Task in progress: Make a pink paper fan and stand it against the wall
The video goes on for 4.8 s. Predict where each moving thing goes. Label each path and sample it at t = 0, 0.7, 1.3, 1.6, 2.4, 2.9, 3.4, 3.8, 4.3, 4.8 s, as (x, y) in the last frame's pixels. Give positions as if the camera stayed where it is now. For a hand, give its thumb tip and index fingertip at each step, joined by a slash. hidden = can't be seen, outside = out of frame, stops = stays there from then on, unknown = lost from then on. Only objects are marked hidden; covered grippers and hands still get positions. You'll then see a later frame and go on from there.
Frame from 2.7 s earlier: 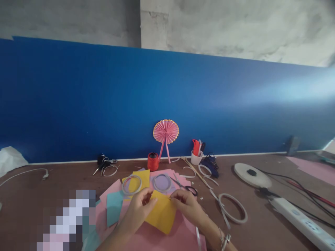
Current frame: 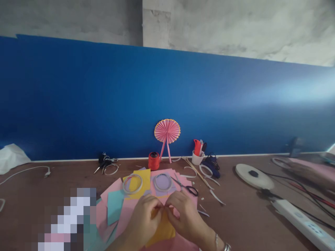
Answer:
yellow paper square: (163, 227) (164, 221) (135, 179) stops
left hand: (158, 208)/(162, 214) (158, 208)/(162, 214) (129, 181)/(128, 172) (156, 211)/(167, 197) (167, 229)/(173, 220) (165, 230)/(173, 220) (166, 229)/(173, 220) (168, 227)/(173, 220) (152, 200)/(155, 181) (151, 193)/(153, 195)
right hand: (171, 208)/(167, 211) (170, 206)/(167, 210) (174, 190)/(172, 196) (179, 195)/(175, 193) (183, 197)/(177, 193) (187, 195)/(180, 193) (186, 194)/(178, 191) (172, 190)/(166, 190) (164, 188)/(161, 192) (162, 191)/(158, 193)

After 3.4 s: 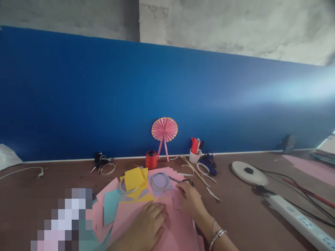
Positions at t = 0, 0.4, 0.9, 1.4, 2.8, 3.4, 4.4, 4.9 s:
thin white tape roll: (160, 181) (159, 181) (160, 177) (158, 180) (166, 177) (162, 180) stops
left hand: (163, 227)/(170, 218) (165, 225)/(170, 219) (149, 199)/(153, 180) (148, 192)/(150, 194) (135, 187)/(138, 188) (147, 187)/(147, 192) (148, 192)/(147, 182) (166, 225)/(172, 212)
right hand: (183, 192)/(175, 189) (170, 188)/(164, 188) (161, 187)/(159, 190) (159, 189)/(156, 192) (171, 178)/(174, 184) (160, 190)/(155, 181) (169, 183)/(166, 187) (167, 189)/(166, 182)

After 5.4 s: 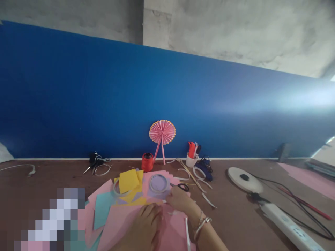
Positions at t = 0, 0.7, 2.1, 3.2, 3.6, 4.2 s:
left hand: (155, 231)/(165, 219) (155, 233)/(164, 215) (150, 208)/(150, 197) (153, 218)/(160, 210) (155, 224)/(165, 214) (157, 223)/(164, 214)
right hand: (164, 195)/(165, 196) (164, 204)/(166, 202) (163, 203)/(158, 206) (166, 192)/(162, 194) (166, 198)/(162, 200) (166, 198)/(163, 202)

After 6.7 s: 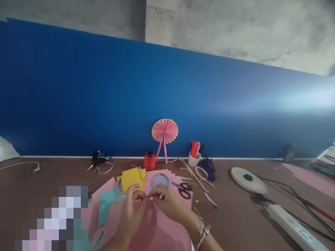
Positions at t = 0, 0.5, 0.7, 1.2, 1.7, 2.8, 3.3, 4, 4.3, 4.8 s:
left hand: (146, 194)/(140, 188) (147, 197)/(140, 188) (147, 196)/(141, 188) (148, 198)/(143, 190) (150, 226)/(161, 204) (149, 226)/(161, 206) (150, 227)/(161, 206) (151, 223)/(161, 204) (146, 209)/(150, 189) (142, 199)/(145, 187)
right hand: (157, 199)/(146, 198) (156, 198)/(154, 200) (155, 199)/(153, 201) (164, 190)/(162, 194) (169, 199)/(171, 203) (171, 197)/(169, 201) (170, 195)/(167, 197) (166, 200)/(163, 196) (164, 201)/(162, 202) (163, 197)/(159, 194)

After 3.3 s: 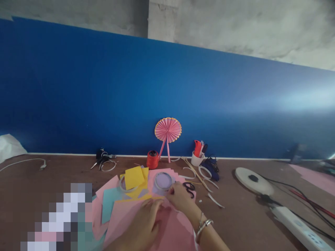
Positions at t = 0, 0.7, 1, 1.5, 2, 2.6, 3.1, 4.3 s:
left hand: (153, 225)/(164, 205) (154, 221)/(165, 203) (149, 207)/(153, 188) (145, 198)/(148, 186) (146, 199)/(149, 185) (152, 199)/(151, 186) stops
right hand: (173, 194)/(170, 196) (169, 199)/(166, 195) (167, 200)/(165, 201) (166, 196)/(162, 193) (165, 193)/(162, 196) (163, 198)/(159, 203) (160, 195)/(158, 198) (164, 194)/(160, 195)

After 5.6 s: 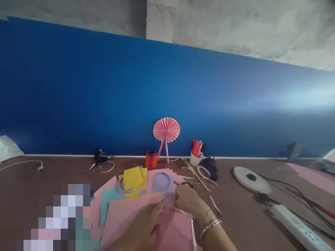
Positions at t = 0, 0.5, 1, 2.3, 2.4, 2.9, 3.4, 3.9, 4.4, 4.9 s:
left hand: (155, 229)/(167, 202) (154, 237)/(168, 203) (154, 233)/(159, 191) (154, 227)/(156, 189) (154, 227)/(156, 189) (156, 227)/(158, 189) (156, 227)/(159, 190) (157, 209)/(151, 182) (150, 199)/(149, 182) (150, 201)/(147, 180)
right hand: (181, 201)/(176, 201) (173, 197)/(168, 196) (171, 192)/(162, 186) (168, 196)/(163, 187) (168, 198)/(163, 189) (170, 199)/(164, 192) (170, 199)/(163, 192) (165, 195)/(161, 189) (160, 202)/(151, 197) (159, 196)/(154, 192)

